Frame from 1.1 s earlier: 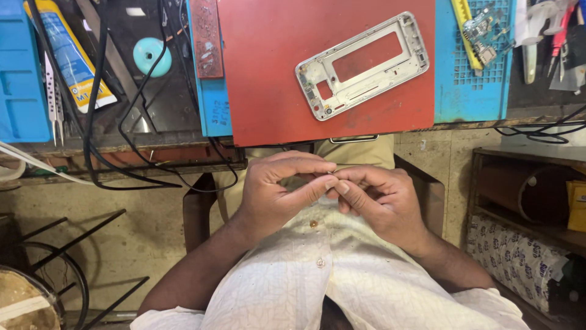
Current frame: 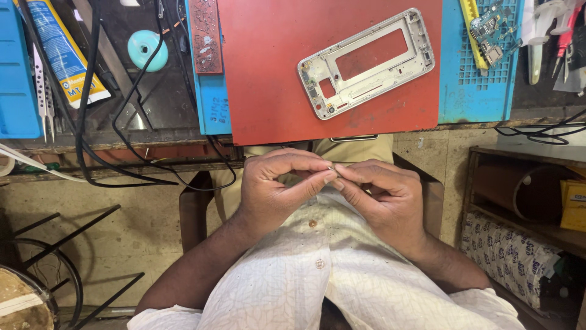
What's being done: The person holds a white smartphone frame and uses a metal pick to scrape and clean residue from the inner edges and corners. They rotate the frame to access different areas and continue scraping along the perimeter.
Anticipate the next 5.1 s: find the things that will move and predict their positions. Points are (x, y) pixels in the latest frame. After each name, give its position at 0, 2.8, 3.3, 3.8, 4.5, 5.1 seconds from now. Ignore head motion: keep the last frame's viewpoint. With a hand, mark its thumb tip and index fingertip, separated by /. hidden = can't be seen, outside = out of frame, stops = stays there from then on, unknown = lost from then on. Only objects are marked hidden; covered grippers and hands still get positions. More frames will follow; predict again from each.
white smartphone frame: (366, 64) (366, 64) (366, 64) (366, 64) (366, 64) (354, 40)
thin metal pick: hidden (272, 203) hidden hidden outside outside
left hand: (326, 176)/(326, 167) (258, 167)/(258, 142) (377, 50)/(426, 17) (392, 19)/outside (346, 91)/outside (306, 63)/outside

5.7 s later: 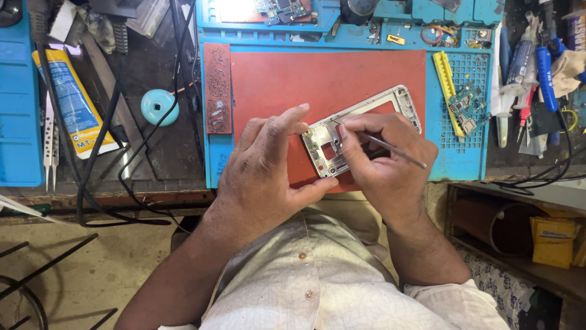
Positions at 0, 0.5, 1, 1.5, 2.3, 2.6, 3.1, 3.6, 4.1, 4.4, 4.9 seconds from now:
white smartphone frame: (361, 131) (359, 133) (359, 133) (356, 132) (356, 139) (356, 138) (354, 135) (358, 143) (362, 154) (378, 169) (371, 165)
thin metal pick: (380, 144) (378, 147) (376, 147) (449, 139) (386, 151) (388, 153) (382, 173) (378, 161) (443, 119) (409, 181) (431, 168)
left hand: (329, 187)/(303, 106) (329, 189)/(304, 109) (329, 182)/(306, 107) (334, 182)/(311, 106) (325, 194)/(305, 122) (326, 192)/(303, 121) (322, 190)/(299, 116) (326, 198)/(304, 126) (331, 193)/(319, 129) (337, 203)/(337, 146) (331, 200)/(326, 140)
right hand: (342, 130)/(348, 124) (344, 137)/(349, 130) (353, 132)/(358, 123) (415, 119)/(423, 115) (352, 153)/(357, 146) (348, 148)/(350, 140) (347, 165)/(346, 157) (343, 156)/(346, 149) (449, 140)/(455, 127) (386, 180)/(394, 177) (395, 154)/(406, 146)

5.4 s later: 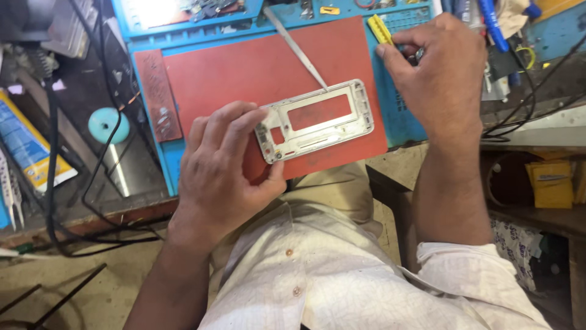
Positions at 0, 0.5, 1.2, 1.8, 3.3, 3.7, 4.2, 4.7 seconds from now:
white smartphone frame: (314, 121) (322, 121) (326, 119) (324, 127) (324, 127) (324, 127) (300, 108) (288, 84)
yellow utility knife: (389, 44) (432, 17) (399, 73) stops
blue-handled cutting pliers: (498, 18) (498, 18) (498, 18) (529, 38) (350, 199) (355, 134) (327, 105) (321, 87)
crumpled beige cloth: (513, 15) (513, 15) (513, 15) (496, 74) (484, 77) stops
left hand: (275, 163)/(260, 112) (287, 161)/(277, 112) (293, 160)/(284, 106) (294, 181)/(255, 113) (334, 225)/(333, 207) (294, 189)/(248, 130) (271, 153)/(217, 77) (257, 121)/(205, 43)
right hand: (384, 49)/(397, 38) outside (489, 34)/(504, 18) (541, 36)/(535, 32) (343, 220)/(336, 187) (371, 157)/(350, 118) (334, 126)/(294, 78) (330, 95)/(294, 57)

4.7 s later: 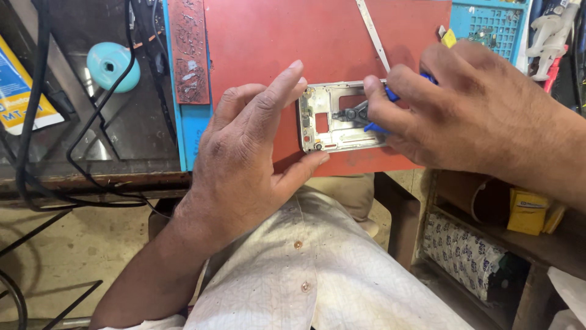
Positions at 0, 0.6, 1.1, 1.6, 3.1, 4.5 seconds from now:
white smartphone frame: (359, 115) (374, 127) (380, 135) (377, 119) (387, 152) (373, 143)
thin metal pick: (373, 32) (373, 32) (373, 32) (373, 32) (373, 32) (437, 154)
blue-handled cutting pliers: (377, 112) (498, 105) (436, 153) (414, 121) hidden outside
left hand: (323, 161)/(296, 62) (336, 173)/(318, 85) (349, 178)/(348, 123) (342, 162)/(334, 113) (358, 200)/(389, 157) (343, 196)/(334, 115)
right hand: (403, 139)/(380, 88) (488, 120)/(492, 65) (415, 167)/(405, 126) (407, 148)/(388, 107) (527, 109)/(536, 103) (421, 160)/(428, 160)

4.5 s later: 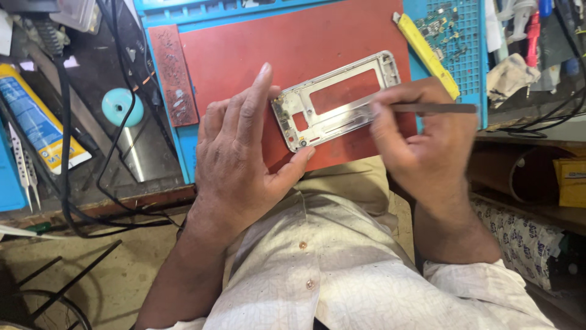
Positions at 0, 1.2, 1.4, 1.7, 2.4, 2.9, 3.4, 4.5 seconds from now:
white smartphone frame: (335, 101) (332, 101) (329, 104) (327, 104) (322, 102) (318, 109) (313, 99) (307, 98)
thin metal pick: (417, 108) (439, 81) (413, 76) (347, 114) (414, 93) (379, 109) (415, 86) (421, 74)
left hand: (309, 150)/(263, 66) (304, 153)/(257, 68) (303, 157)/(255, 70) (298, 158)/(250, 68) (296, 157)/(245, 66) (290, 163)/(239, 72) (287, 153)/(242, 68) (282, 151)/(242, 70)
right hand: (373, 103)/(381, 102) (400, 71)/(409, 71) (383, 65)/(388, 65) (315, 100)/(312, 92) (366, 98)/(375, 90) (333, 114)/(342, 106) (364, 86)/(374, 81) (361, 60)/(372, 62)

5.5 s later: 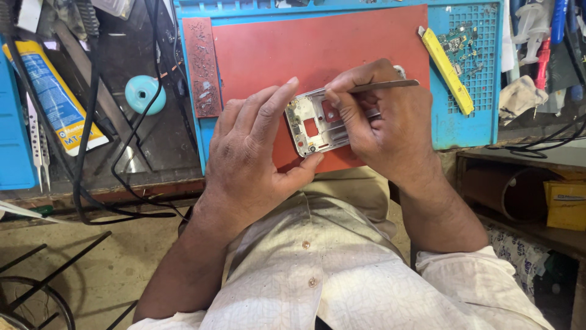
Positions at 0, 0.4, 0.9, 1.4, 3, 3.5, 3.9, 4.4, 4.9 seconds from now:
white smartphone frame: (344, 111) (354, 112) (369, 129) (378, 141) (395, 131) (397, 143) (419, 175) (438, 184) (251, 217)
thin metal pick: (371, 87) (450, 79) (383, 151) (393, 110) hidden hidden hidden hidden hidden
left hand: (314, 157)/(292, 79) (319, 156)/(297, 80) (330, 173)/(311, 89) (340, 188)/(323, 103) (346, 177)/(341, 97) (349, 184)/(347, 111) (368, 217)/(367, 148) (394, 224)/(403, 159) (254, 280)/(180, 281)
right hand: (334, 90)/(347, 86) (412, 71)/(425, 71) (374, 144)/(380, 135) (374, 117)/(386, 106) unknown

